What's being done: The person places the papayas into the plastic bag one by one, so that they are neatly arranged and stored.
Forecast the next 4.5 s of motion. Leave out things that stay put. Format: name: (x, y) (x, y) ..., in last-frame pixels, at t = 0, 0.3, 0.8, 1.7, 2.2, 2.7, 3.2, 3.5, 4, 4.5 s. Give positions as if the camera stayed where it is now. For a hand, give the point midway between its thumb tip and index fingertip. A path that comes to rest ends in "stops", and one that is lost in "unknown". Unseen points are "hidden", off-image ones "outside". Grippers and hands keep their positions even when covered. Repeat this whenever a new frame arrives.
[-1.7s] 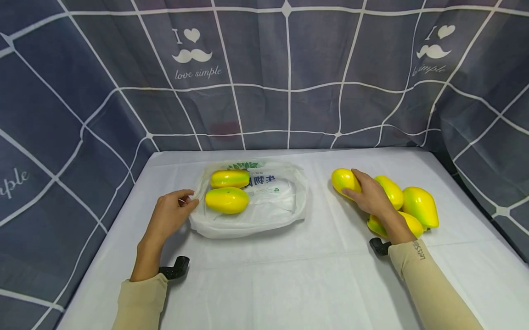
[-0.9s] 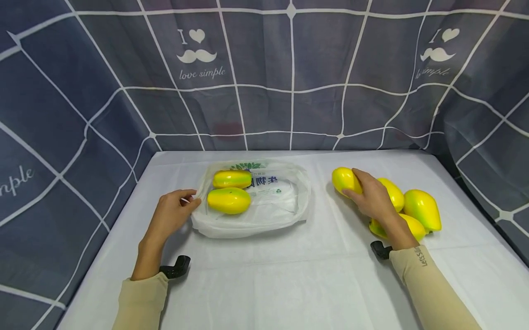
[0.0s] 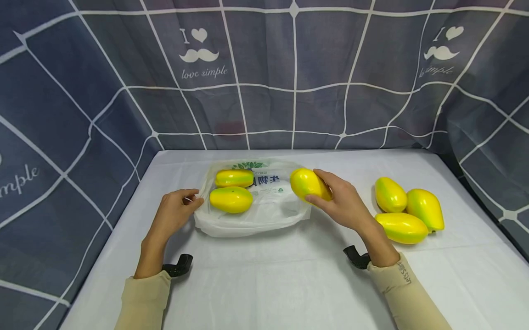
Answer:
yellow papaya: (309, 185) (291, 187) (251, 195) (228, 209) (223, 219) stops
right hand: (309, 185) (290, 187) (250, 196) (226, 209) (219, 218) (219, 223) (223, 223) stops

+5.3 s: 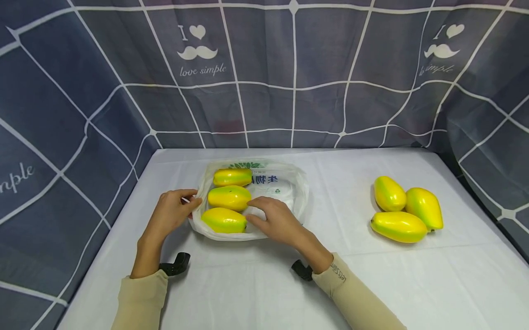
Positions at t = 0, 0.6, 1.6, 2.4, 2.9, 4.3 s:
right hand: (244, 212) (280, 210) (342, 215) (388, 219) (400, 223) (400, 223)

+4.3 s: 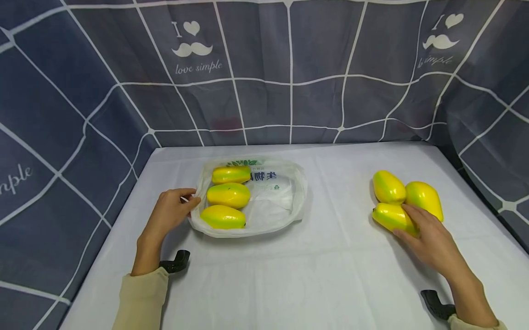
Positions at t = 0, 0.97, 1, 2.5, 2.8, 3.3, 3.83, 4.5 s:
yellow papaya: (398, 219) (390, 217) (389, 217) (305, 194) (288, 195) (274, 185) (268, 177) (267, 176)
right hand: (400, 218) (394, 218) (393, 218) (308, 197) (289, 197) (274, 186) (268, 178) (266, 177)

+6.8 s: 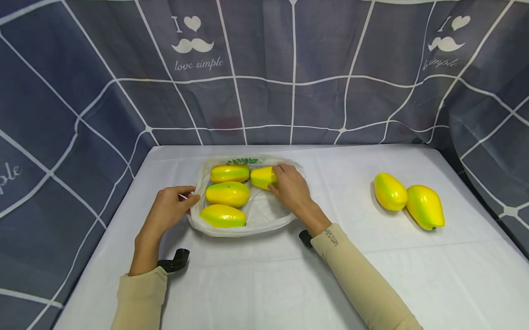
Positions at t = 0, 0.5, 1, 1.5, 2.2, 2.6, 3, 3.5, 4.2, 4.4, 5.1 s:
yellow papaya: (391, 192) (391, 192) (391, 192) (391, 192) (391, 192) (391, 192) (391, 192) (391, 192) (384, 194) (382, 196) (382, 199)
right hand: (269, 177) (269, 177) (270, 177) (284, 180) (316, 192) (342, 197) (375, 197) (396, 189) (389, 191) (383, 193) (382, 197)

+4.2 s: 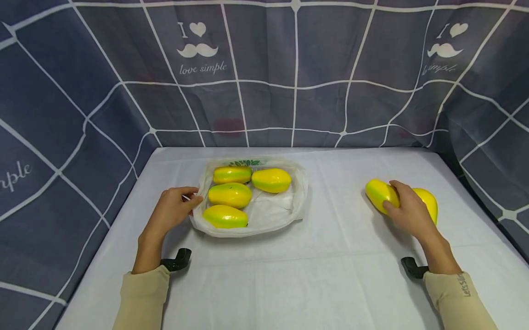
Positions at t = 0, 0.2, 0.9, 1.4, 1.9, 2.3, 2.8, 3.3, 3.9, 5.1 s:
yellow papaya: (384, 196) (381, 198) (381, 200) (381, 203) (380, 202) (371, 200) (345, 190) (318, 184) (289, 187) (267, 189)
right hand: (388, 193) (383, 196) (382, 199) (381, 200) (381, 201) (372, 199) (347, 190) (319, 185) (289, 188) (265, 190)

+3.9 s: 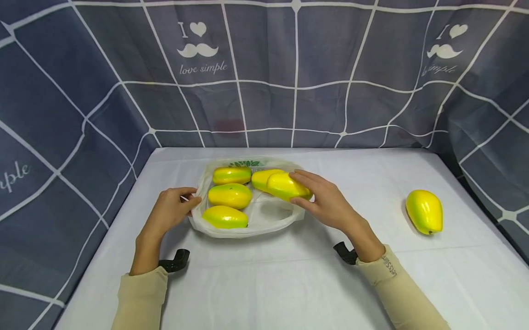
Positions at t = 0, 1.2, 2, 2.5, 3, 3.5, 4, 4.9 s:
yellow papaya: (289, 187) (267, 190) (269, 191) stops
right hand: (289, 189) (266, 191) (267, 193) (269, 192) (271, 194) (274, 194) (273, 195) (278, 191)

